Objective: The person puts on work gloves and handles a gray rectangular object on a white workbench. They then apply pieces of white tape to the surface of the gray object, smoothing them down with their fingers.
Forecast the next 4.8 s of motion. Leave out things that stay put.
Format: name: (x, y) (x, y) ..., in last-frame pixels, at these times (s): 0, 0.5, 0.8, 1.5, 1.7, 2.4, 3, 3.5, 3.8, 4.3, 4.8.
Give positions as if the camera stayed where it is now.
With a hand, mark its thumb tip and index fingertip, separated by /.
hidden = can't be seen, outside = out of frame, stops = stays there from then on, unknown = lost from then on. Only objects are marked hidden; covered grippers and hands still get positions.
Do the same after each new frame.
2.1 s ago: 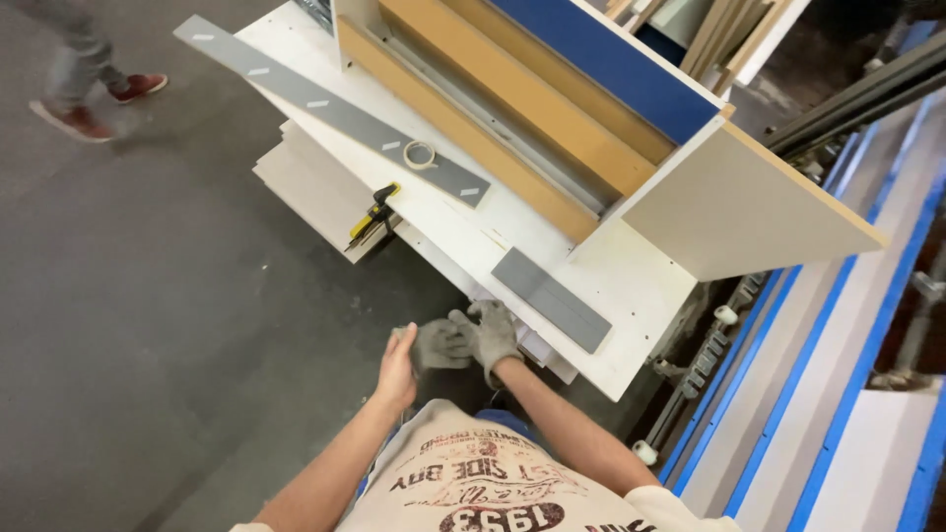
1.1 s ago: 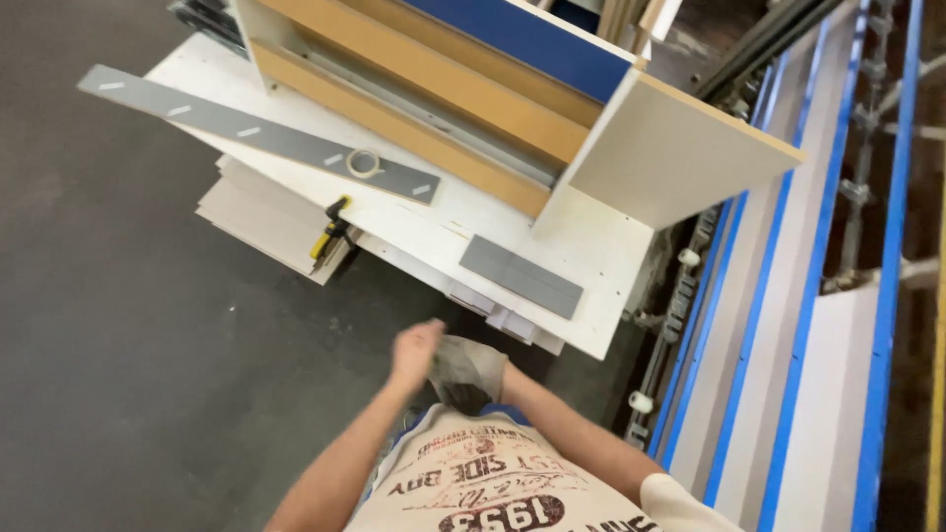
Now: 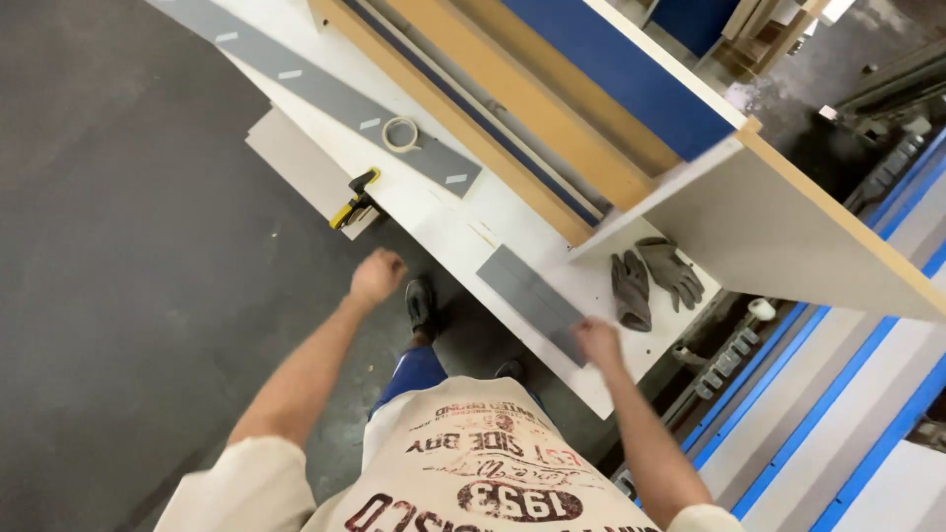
roll of white tape: (401, 134) (404, 143) (417, 155) (521, 332) (532, 362) (474, 275) (446, 233) stops
piece of white tape: hidden hidden hidden (550, 338) (568, 366) (570, 382) (599, 353) (597, 355) (594, 356) stops
left hand: (403, 270)/(400, 266) (403, 174)/(403, 162) (420, 185)/(418, 178) (527, 335)/(531, 320) (538, 363)/(540, 358) (477, 304)/(480, 288) (457, 257)/(472, 231) (542, 350)/(575, 326) (549, 351)/(577, 332) (551, 350)/(579, 331) (546, 351)/(578, 317)
right hand: (578, 330)/(578, 329) (502, 359)/(508, 373) (475, 301)/(482, 308) (557, 338)/(564, 338) (569, 370)/(586, 364) (542, 386)/(578, 366) (565, 370)/(621, 346) (558, 364)/(613, 359) (558, 363)/(608, 358) (558, 363)/(606, 357) (582, 358)/(588, 353)

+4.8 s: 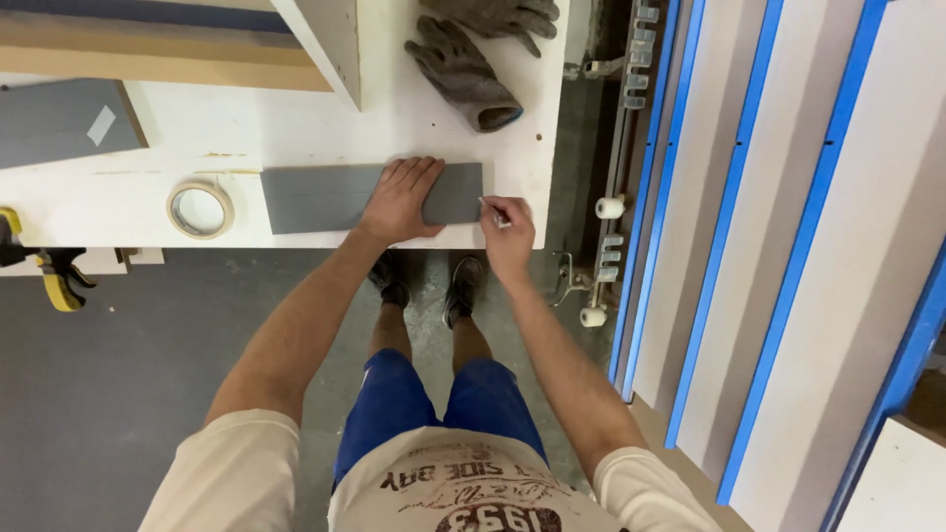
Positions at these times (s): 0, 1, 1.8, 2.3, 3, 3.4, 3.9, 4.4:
roll of white tape: (200, 208) (200, 208) (200, 208) (200, 208) (217, 201) (196, 256) (217, 260) (197, 204)
piece of white tape: (492, 211) (451, 185) (451, 191) stops
piece of white tape: hidden hidden hidden hidden hidden hidden (254, 252) (315, 242)
left hand: (445, 224)/(444, 162) (440, 224)/(439, 162) (441, 227)/(438, 164) (437, 228)/(435, 161) (256, 221)/(244, 214) (229, 278)/(225, 266) (244, 255)/(249, 248) (248, 217)/(250, 179)
right hand: (483, 208)/(484, 199) (450, 185)/(480, 195) (445, 177)/(482, 178) (461, 204)/(482, 176) (334, 241)/(341, 232) (246, 236)/(251, 225) (255, 254)/(243, 241) (324, 240)/(318, 232)

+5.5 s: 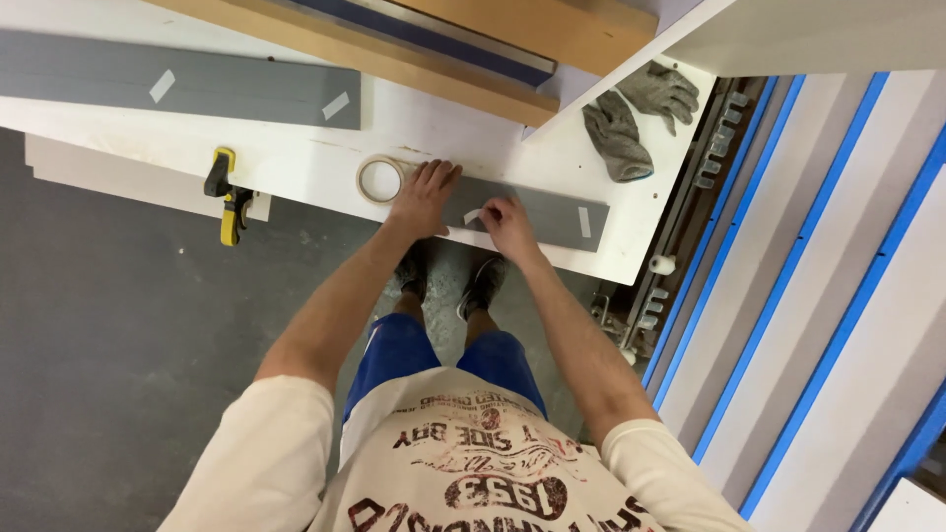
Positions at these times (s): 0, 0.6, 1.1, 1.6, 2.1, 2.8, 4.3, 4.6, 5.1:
roll of white tape: (381, 180) (381, 180) (381, 180) (381, 180) (391, 179) (493, 256) (390, 174) stops
piece of white tape: (473, 216) (465, 200) (464, 198) (464, 198) (464, 198) (464, 198) (464, 198) hidden hidden
piece of white tape: hidden hidden hidden hidden hidden (517, 253) (526, 208) stops
left hand: (445, 234)/(458, 172) (441, 229)/(457, 176) (439, 229)/(454, 175) (440, 231)/(455, 173) (407, 203)/(400, 196) (497, 254)/(494, 248) (404, 195)/(407, 151) (482, 240)/(496, 178) (481, 234)/(501, 184)
right hand: (481, 210)/(483, 208) (465, 201)/(478, 186) (467, 186)/(482, 176) (468, 183)/(481, 175) (478, 230)/(487, 218) (516, 258)/(529, 246) (527, 204)/(527, 202) (518, 203)/(522, 200) (516, 210)/(542, 202)

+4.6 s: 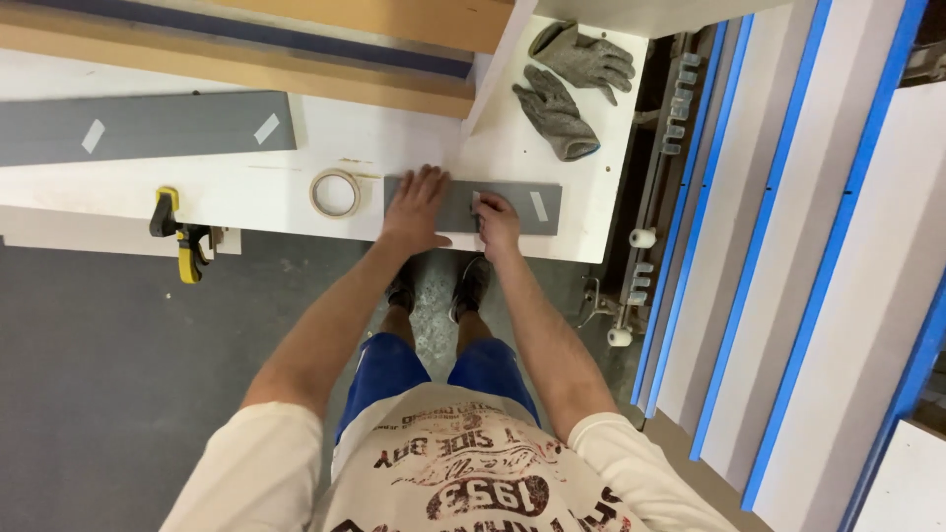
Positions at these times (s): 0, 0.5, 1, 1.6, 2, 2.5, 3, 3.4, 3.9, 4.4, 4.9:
short gray rectangular panel: (470, 205) (470, 205) (470, 210) (470, 208) (470, 203) (476, 211) (488, 230) (481, 205) stops
left hand: (444, 242)/(445, 177) (444, 236)/(455, 183) (445, 237)/(456, 184) (445, 238)/(455, 183) (445, 237)/(454, 182) (456, 249)/(454, 190) (511, 324)/(488, 272) (476, 256)/(477, 229) (437, 247)/(403, 194) (420, 246)/(417, 200) (362, 217)/(356, 207)
right hand: (472, 199)/(478, 195) (471, 207)/(497, 195) (467, 204)/(498, 193) (477, 214)/(496, 201) (478, 215)/(495, 206) (494, 255)/(499, 256) (479, 291)/(517, 234) (482, 235)/(484, 177) (472, 237)/(475, 180) (521, 251)/(556, 197) (525, 292)/(531, 302)

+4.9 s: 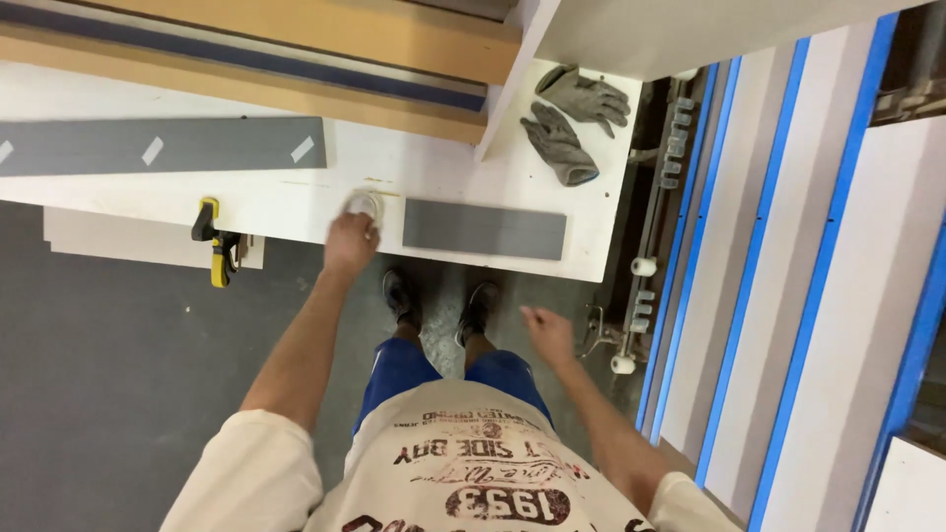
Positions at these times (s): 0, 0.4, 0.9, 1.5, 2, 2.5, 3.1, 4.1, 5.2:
roll of white tape: (362, 210) (433, 279) (411, 282) (372, 236) (349, 209) (349, 209) (349, 209) (349, 209) (422, 237)
piece of white tape: hidden hidden (445, 277) (440, 268) (421, 223) stops
left hand: (374, 233)/(369, 224) (436, 297)/(434, 283) (423, 279)/(421, 276) (393, 253)/(394, 241) (395, 242)/(389, 194) (408, 251)/(420, 202) (411, 250)/(419, 203) (409, 252)/(419, 203) (420, 256)/(418, 248)
right hand: (524, 310)/(529, 320) (454, 266)/(454, 247) (456, 273)/(460, 257) (429, 263)/(434, 263) (428, 217)/(430, 218) (424, 216)/(430, 214) (423, 221)/(443, 192) (419, 220)/(438, 202) (446, 253)/(454, 228)

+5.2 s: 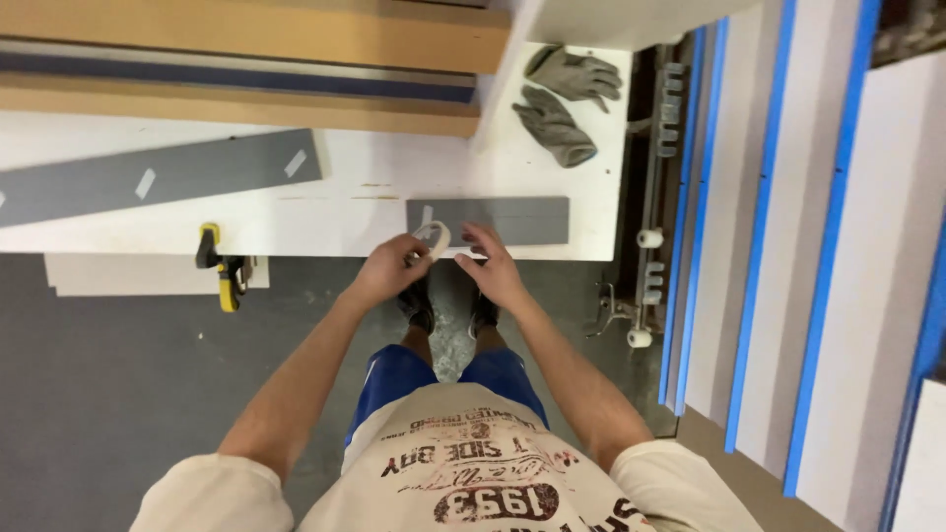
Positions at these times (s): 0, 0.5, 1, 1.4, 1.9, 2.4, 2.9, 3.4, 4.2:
roll of white tape: (430, 241) (488, 256) (476, 224) (468, 201) (458, 175) stops
piece of white tape: hidden (509, 254) (536, 259) (550, 258) (536, 227) (549, 225) stops
left hand: (430, 260)/(426, 252) (493, 261)/(495, 246) (524, 265)/(517, 261) (496, 223)/(494, 212) (486, 215)/(490, 187) (520, 253)/(517, 202) stops
right hand: (456, 254)/(462, 228) (519, 260)/(523, 256) (531, 264)/(533, 254) (535, 254)/(538, 253) (537, 219)/(537, 218) (551, 215)/(550, 212) (544, 217)/(543, 212) (538, 208)/(555, 198) (543, 222)/(553, 201)

